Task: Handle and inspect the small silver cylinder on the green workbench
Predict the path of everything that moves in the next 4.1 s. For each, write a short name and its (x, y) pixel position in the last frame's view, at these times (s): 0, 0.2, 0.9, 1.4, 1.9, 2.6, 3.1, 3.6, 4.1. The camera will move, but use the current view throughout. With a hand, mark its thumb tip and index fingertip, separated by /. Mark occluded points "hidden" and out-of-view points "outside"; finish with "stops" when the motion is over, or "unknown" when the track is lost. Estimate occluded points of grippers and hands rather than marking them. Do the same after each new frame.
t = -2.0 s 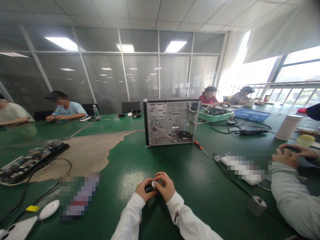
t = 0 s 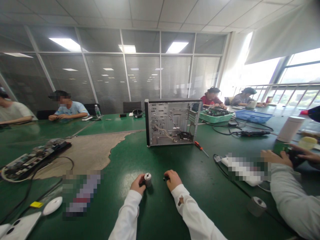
small silver cylinder: (148, 179) (148, 179) (148, 180) (148, 180) (148, 181) (148, 181) (148, 182) (149, 184) (153, 191)
left hand: (143, 187)/(146, 176) (143, 187)/(146, 176) (143, 187)/(146, 176) (143, 188)/(147, 177) (143, 189)/(147, 178) (143, 189)/(147, 177) (143, 189)/(148, 179) (144, 188)/(149, 181) (151, 189)/(152, 186)
right hand: (171, 181)/(165, 176) (171, 181)/(164, 176) (170, 182)/(164, 177) (170, 183)/(163, 177) (167, 183)/(162, 179) (166, 182)/(162, 180) (166, 183)/(162, 180) (166, 183)/(160, 176) (154, 198)/(151, 183)

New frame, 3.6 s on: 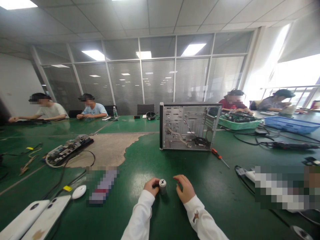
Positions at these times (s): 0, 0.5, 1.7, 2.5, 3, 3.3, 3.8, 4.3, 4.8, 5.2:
small silver cylinder: (162, 186) (167, 193) hidden hidden hidden hidden hidden outside stops
left hand: (157, 189)/(161, 183) (164, 191)/(165, 188) (162, 190)/(165, 188) (162, 191)/(165, 188) (163, 190)/(165, 188) (162, 191)/(165, 189) (163, 190)/(165, 188) (164, 185)/(165, 184) stops
right hand: (180, 188)/(173, 179) (167, 200)/(164, 185) unknown

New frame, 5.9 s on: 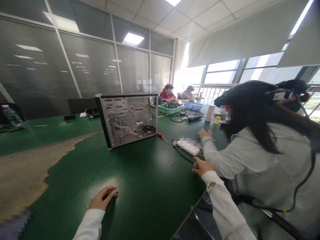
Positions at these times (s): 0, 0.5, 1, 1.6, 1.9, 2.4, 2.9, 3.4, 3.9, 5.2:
small silver cylinder: (196, 165) (187, 157) (119, 186) (118, 185) (117, 183) (118, 189) (119, 188) (123, 183) (120, 190) (126, 177)
left hand: (114, 191)/(115, 189) (114, 191)/(115, 189) (114, 193)/(115, 189) (119, 189)/(119, 179) (119, 184)/(114, 176) (114, 184)/(113, 184) (115, 183)/(120, 188) (115, 184)/(121, 187) (116, 188)/(122, 187) (114, 184)/(122, 188)
right hand: (194, 169)/(194, 160) (182, 159)/(183, 152) (118, 196)/(117, 174) (125, 191)/(120, 172) (123, 192)/(121, 171) (121, 198)/(118, 181) (120, 196)/(118, 185) (122, 190)/(123, 180) (124, 194)/(120, 186) (124, 184)/(126, 175)

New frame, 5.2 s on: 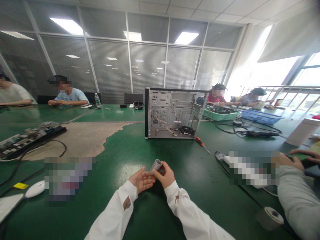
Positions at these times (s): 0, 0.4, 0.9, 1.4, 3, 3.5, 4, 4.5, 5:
small silver cylinder: (157, 166) (157, 166) (154, 167) (153, 167) (150, 176) stops
left hand: (145, 166)/(151, 174) (149, 173)/(149, 171) (147, 170)/(144, 170) (145, 169)/(144, 167) outside/(131, 221) unknown
right hand: (154, 172)/(157, 164) (157, 169)/(159, 161) (156, 172)/(157, 159) (155, 171)/(157, 162) (160, 166)/(160, 163) (160, 167)/(160, 164) (160, 169)/(160, 164) (158, 171)/(155, 166) (154, 176)/(150, 172)

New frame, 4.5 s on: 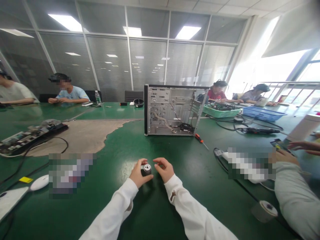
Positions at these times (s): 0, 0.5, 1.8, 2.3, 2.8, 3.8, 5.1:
small silver cylinder: (147, 170) (147, 171) (143, 166) (143, 166) (156, 178) (267, 213) (265, 214)
left hand: (151, 177)/(147, 162) (151, 177)/(150, 169) (135, 173)/(141, 161) (135, 172)/(140, 161) (141, 180)/(148, 172) (144, 174)/(148, 168) (145, 174)/(149, 169)
right hand: (156, 166)/(154, 162) (151, 171)/(148, 167) (171, 170)/(168, 166) (172, 169)/(169, 165) (156, 187)/(155, 172) (264, 218)/(279, 209) (277, 212)/(277, 206)

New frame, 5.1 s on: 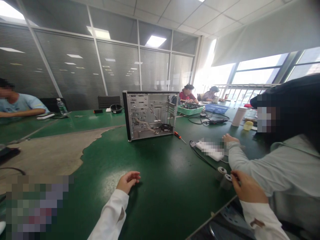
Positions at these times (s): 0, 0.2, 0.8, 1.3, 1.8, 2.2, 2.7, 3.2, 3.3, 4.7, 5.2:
small silver cylinder: (221, 174) (221, 174) (221, 174) (221, 174) (221, 172) (217, 168) (151, 169) (134, 173) (134, 173) (136, 171) (140, 164)
left hand: (136, 181)/(139, 174) (136, 181)/(139, 174) (136, 181)/(139, 175) (136, 180)/(139, 175) (136, 180)/(139, 174) (136, 181)/(138, 174) (134, 179)/(136, 173) (126, 176)/(126, 165) (128, 175)/(126, 165) (137, 172)/(137, 163) (134, 170)/(128, 162)
right hand: (232, 177)/(232, 173) (229, 177)/(229, 174) (230, 178)/(229, 176) (228, 181)/(229, 171) (220, 169)/(220, 162) (217, 168)/(214, 158) (151, 173)/(147, 158) (138, 182)/(141, 158) (141, 180)/(142, 159) (139, 172)/(142, 161) (141, 170)/(144, 159)

